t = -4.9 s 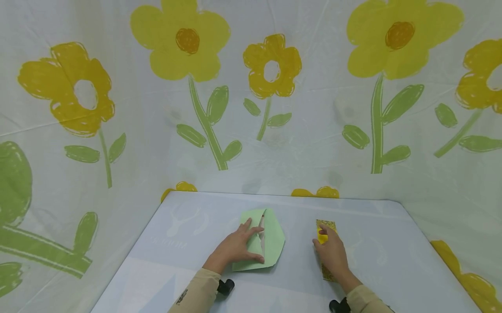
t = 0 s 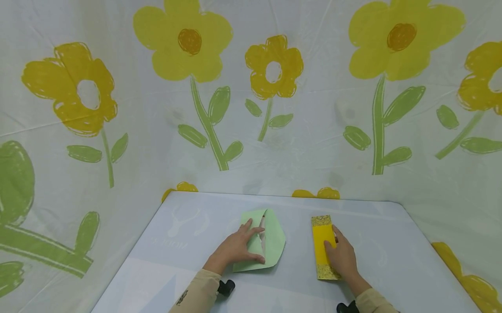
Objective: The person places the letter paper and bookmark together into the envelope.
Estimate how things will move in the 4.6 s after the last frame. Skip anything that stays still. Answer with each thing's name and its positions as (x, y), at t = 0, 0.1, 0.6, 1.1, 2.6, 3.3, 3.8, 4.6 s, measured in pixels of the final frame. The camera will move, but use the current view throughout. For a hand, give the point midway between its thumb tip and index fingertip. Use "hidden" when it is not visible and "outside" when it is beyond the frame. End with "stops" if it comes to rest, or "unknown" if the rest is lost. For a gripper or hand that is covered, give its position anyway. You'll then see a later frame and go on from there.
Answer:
yellow bookmark with patterned ends: (324, 248) (324, 248) (321, 246) (319, 244) (303, 239) (296, 237) (291, 236) (285, 235)
right hand: (330, 236) (330, 235) (327, 234) (325, 233) (309, 227) (301, 224) (295, 223) (289, 222)

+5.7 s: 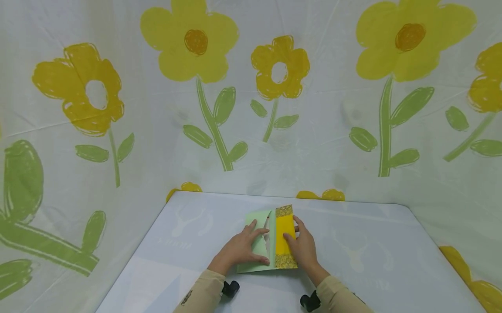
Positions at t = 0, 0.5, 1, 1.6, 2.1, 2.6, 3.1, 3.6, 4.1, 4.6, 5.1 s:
yellow bookmark with patterned ends: (285, 237) (283, 238) (281, 239) (278, 239) (277, 239) (277, 240) (275, 240) stops
right hand: (289, 226) (286, 228) (285, 228) (282, 229) (282, 228) (283, 230) (279, 232) (277, 231) (278, 234) (273, 235) (275, 231)

